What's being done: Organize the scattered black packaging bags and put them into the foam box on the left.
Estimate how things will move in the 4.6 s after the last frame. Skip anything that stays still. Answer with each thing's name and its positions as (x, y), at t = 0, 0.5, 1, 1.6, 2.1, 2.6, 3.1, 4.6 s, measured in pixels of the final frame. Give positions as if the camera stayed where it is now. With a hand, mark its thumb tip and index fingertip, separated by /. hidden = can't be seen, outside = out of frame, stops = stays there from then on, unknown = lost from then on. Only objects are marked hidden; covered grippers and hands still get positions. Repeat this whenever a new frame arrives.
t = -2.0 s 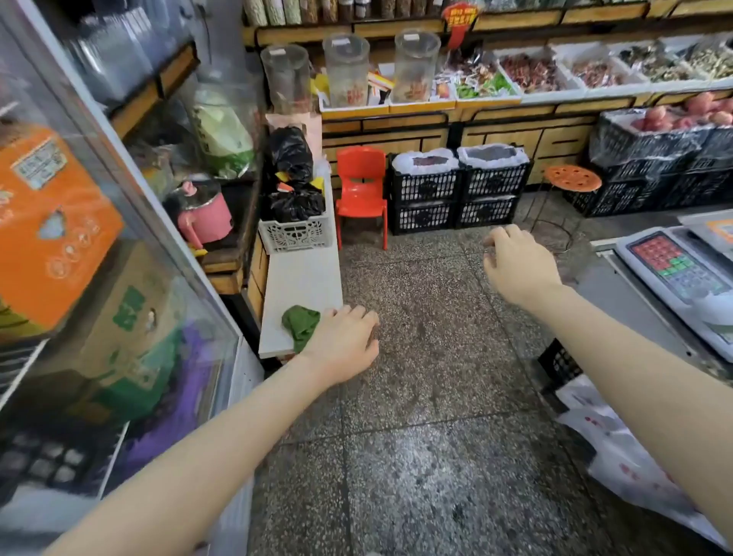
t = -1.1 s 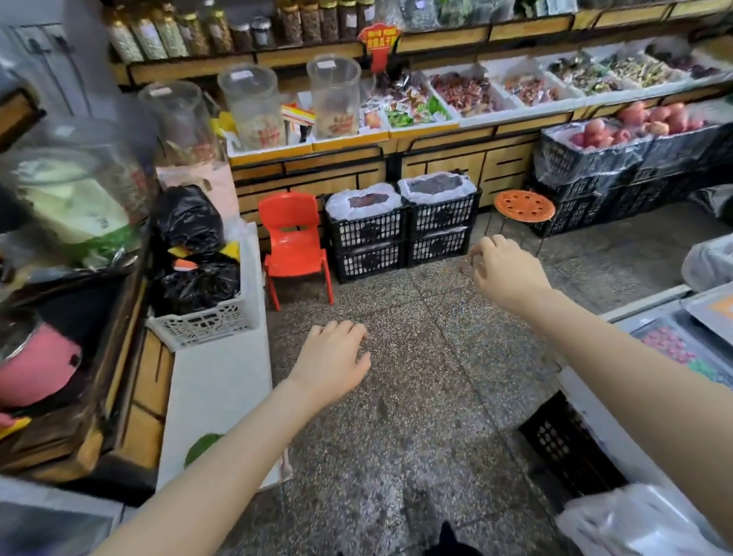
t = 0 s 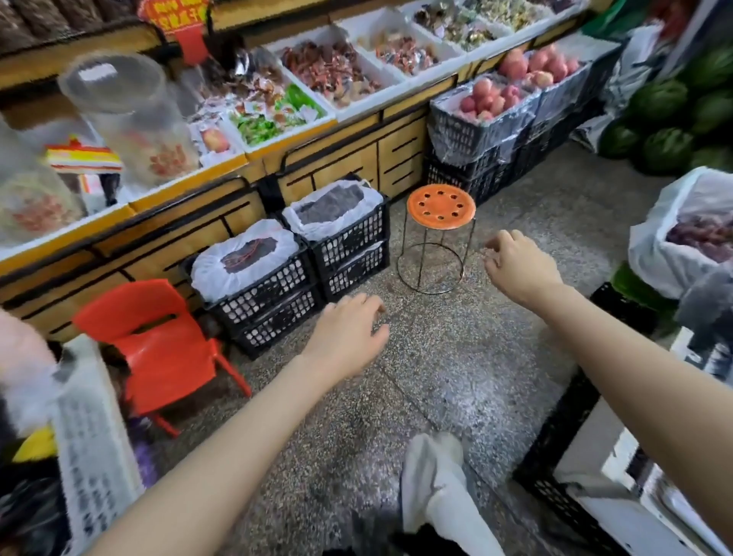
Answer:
left hand: (392, 318)/(388, 300) (475, 210)/(468, 205) (457, 154)/(451, 155) (467, 111)/(460, 114) (500, 92)/(492, 96) (489, 75)/(482, 79) (464, 68)/(456, 72) (366, 88)/(354, 89)
right hand: (489, 251)/(493, 239) (540, 163)/(540, 157) (518, 111)/(520, 109) (504, 70)/(503, 70) (511, 58)/(506, 59) (501, 46)/(497, 47) (478, 36)/(472, 37) (387, 65)/(380, 65)

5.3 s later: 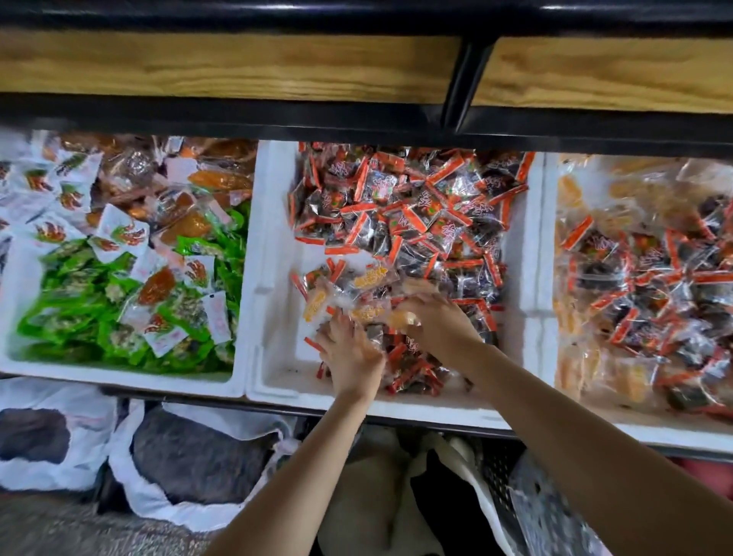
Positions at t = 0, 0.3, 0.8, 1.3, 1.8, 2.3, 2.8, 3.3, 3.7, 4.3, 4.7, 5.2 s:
bunch of clear yellow snack packets: (362, 314) (362, 314) (355, 352) (354, 352) (344, 356) (498, 305) (563, 360) (585, 374) stops
bunch of clear yellow snack packets: (401, 318) (401, 318) (397, 319) (384, 347) (381, 352) (561, 312) (620, 374) (649, 382) stops
small handful of yellow snack packets: hidden hidden hidden hidden hidden hidden hidden (339, 317) (330, 311) (316, 302) (370, 278) (363, 294)
small handful of clear snack packets: hidden hidden hidden hidden hidden hidden hidden hidden hidden (453, 292) (435, 338) (437, 330)
left hand: (371, 350)/(340, 309) (357, 343)/(323, 306) (348, 339)/(345, 350) (360, 342)/(355, 353) (361, 352)/(342, 335) (540, 326)/(526, 315) (596, 361)/(588, 318) (431, 377)/(431, 352) (324, 327)/(321, 291) (320, 305)/(312, 305) (375, 291)/(372, 265) (369, 309)/(360, 283)
right hand: (402, 320)/(395, 298) (436, 312)/(442, 291) (391, 324)/(402, 304) (371, 348)/(379, 314) (373, 351)/(375, 323) (557, 321)/(574, 318) (654, 367)/(661, 335) (527, 339)/(514, 310) (433, 314)/(433, 270) (443, 298)/(454, 290) (427, 350)/(437, 331) (427, 333)/(443, 324)

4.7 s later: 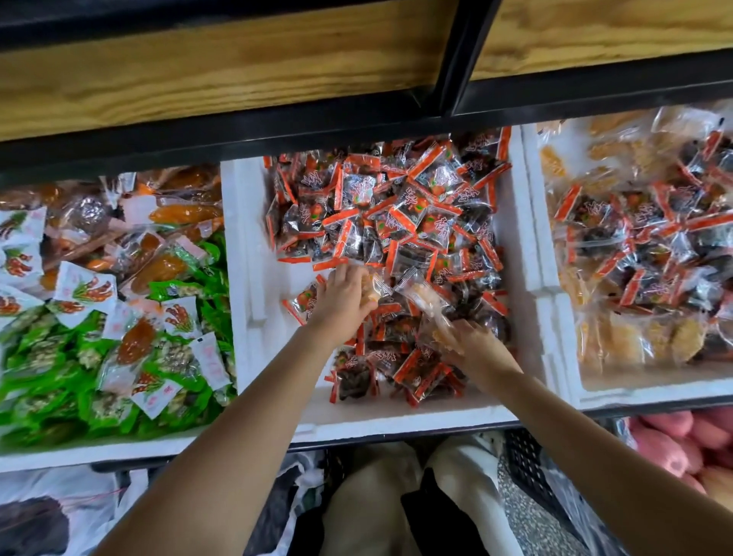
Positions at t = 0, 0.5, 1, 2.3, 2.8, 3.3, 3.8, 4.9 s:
small handful of yellow snack packets: (369, 289) (365, 307) (514, 272) hidden hidden hidden hidden hidden
small handful of clear snack packets: (443, 335) (445, 327) (560, 313) (625, 327) (625, 327) hidden hidden hidden
clear yellow snack packet: hidden hidden hidden (433, 319) (541, 330) hidden hidden hidden
left hand: (375, 300)/(365, 273) (373, 320)/(357, 294) (519, 292)/(487, 256) (426, 319)/(418, 303) (548, 354)/(530, 339) (507, 404)/(510, 368) (416, 362)/(429, 325) (382, 268)/(371, 236)
right hand: (441, 350)/(446, 329) (440, 335)/(453, 321) (559, 323)/(579, 312) (530, 296)/(516, 259) (537, 325)/(539, 324) (597, 309)/(584, 265) (478, 330)/(440, 295) (412, 273)/(412, 235)

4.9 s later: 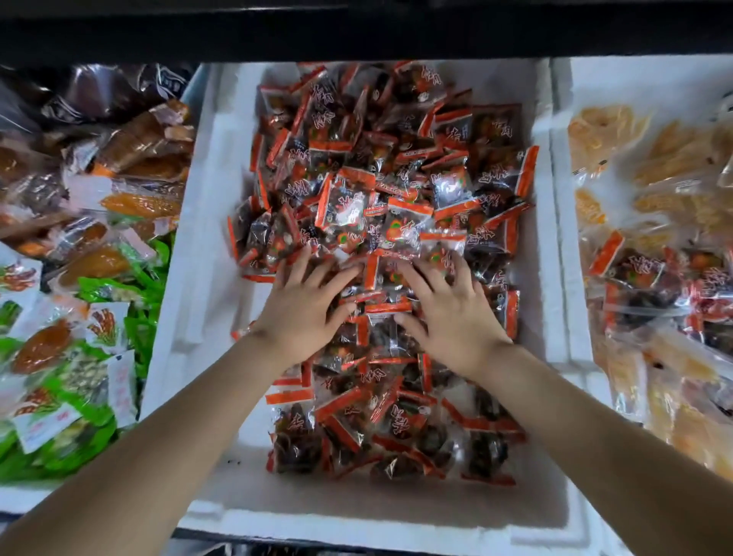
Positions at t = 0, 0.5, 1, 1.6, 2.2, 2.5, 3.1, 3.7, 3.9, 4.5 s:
handful of black orange-edged packets: (630, 269) (630, 269) (630, 269) (636, 305) (676, 307) (569, 283) (452, 312) hidden hidden hidden
handful of black orange-edged packets: (704, 275) (704, 275) (704, 275) (711, 289) outside (658, 284) (507, 284) hidden hidden hidden
left hand: (359, 302)/(356, 263) (437, 331)/(450, 305) (696, 314)/(685, 248) (673, 329)/(673, 266) (695, 328)/(717, 271) (597, 309)/(596, 248) (417, 319)/(440, 276) outside outside/(716, 284) outside
right hand: (397, 314)/(405, 269) (530, 356)/(506, 326) (716, 351)/outside (706, 344)/(716, 246) outside (627, 304)/(647, 281) (526, 277)/(515, 241) outside outside outside

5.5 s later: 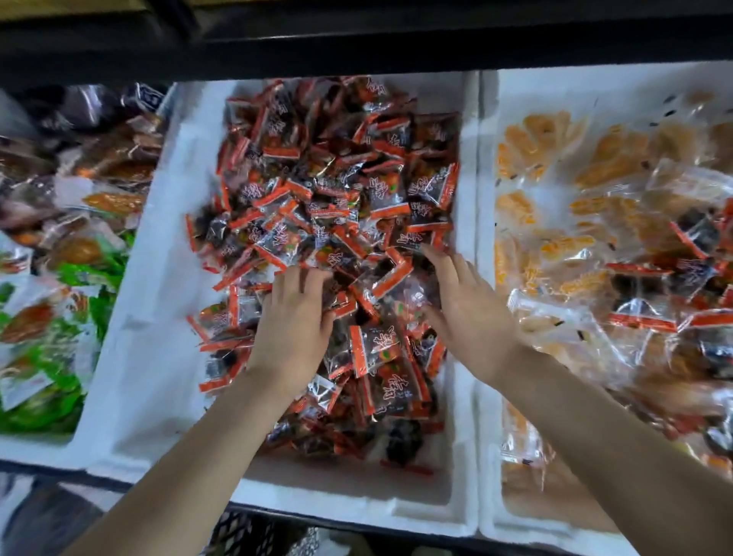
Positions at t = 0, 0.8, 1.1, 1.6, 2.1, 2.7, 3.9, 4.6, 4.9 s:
black orange-edged snack packet: hidden (715, 435) (649, 418) (703, 365) (709, 358) (517, 294) hidden hidden hidden
few black orange-edged packets: hidden outside outside outside outside (575, 317) hidden hidden hidden
left hand: (329, 309)/(325, 270) (711, 446)/(694, 369) (635, 436)/(647, 372) (697, 375)/(692, 362) (717, 365)/(700, 347) (501, 296)/(492, 282) (646, 413)/(646, 371) outside outside
right hand: (425, 304)/(422, 250) outside (703, 490)/outside outside outside (548, 316)/(555, 300) (726, 430)/outside outside outside

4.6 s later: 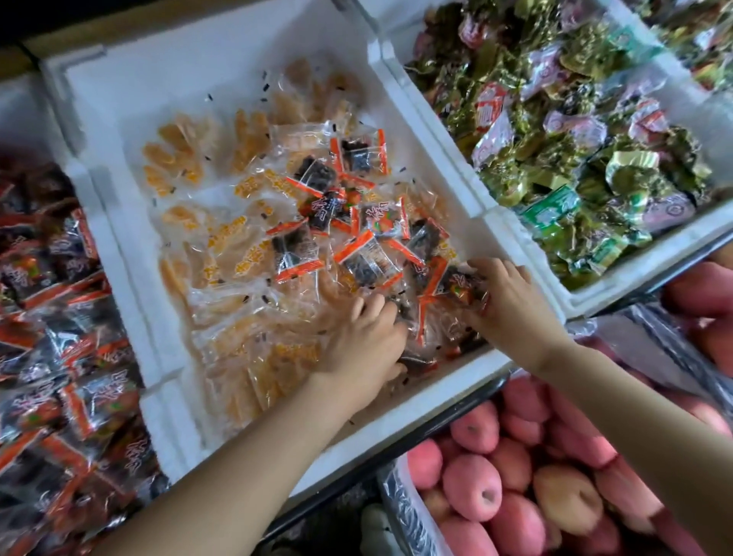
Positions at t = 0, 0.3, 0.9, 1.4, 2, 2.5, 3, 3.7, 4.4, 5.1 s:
stack of black orange-edged packets: (403, 327) (403, 327) (415, 323) (380, 297) (305, 278) (255, 276) (284, 283) (156, 308) outside hidden
bunch of black orange-edged snack packets: (458, 284) (484, 286) (479, 280) (435, 268) (374, 301) (355, 261) (380, 318) (256, 272) (46, 354) hidden
left hand: (406, 350)/(403, 318) (431, 318)/(417, 286) (414, 332)/(409, 279) (383, 299)/(375, 283) (329, 290)/(306, 271) (285, 288)/(254, 269) (310, 298)/(284, 267) (173, 326)/(117, 296) outside (289, 273)/(274, 236)
right hand: (456, 308)/(468, 259) (477, 306)/(493, 260) (476, 302)/(495, 262) (429, 294)/(448, 256) (346, 321)/(336, 277) (355, 253)/(350, 245) (385, 338)/(377, 284) (248, 294)/(255, 271) (56, 348)/(27, 319) (326, 228)/(348, 186)

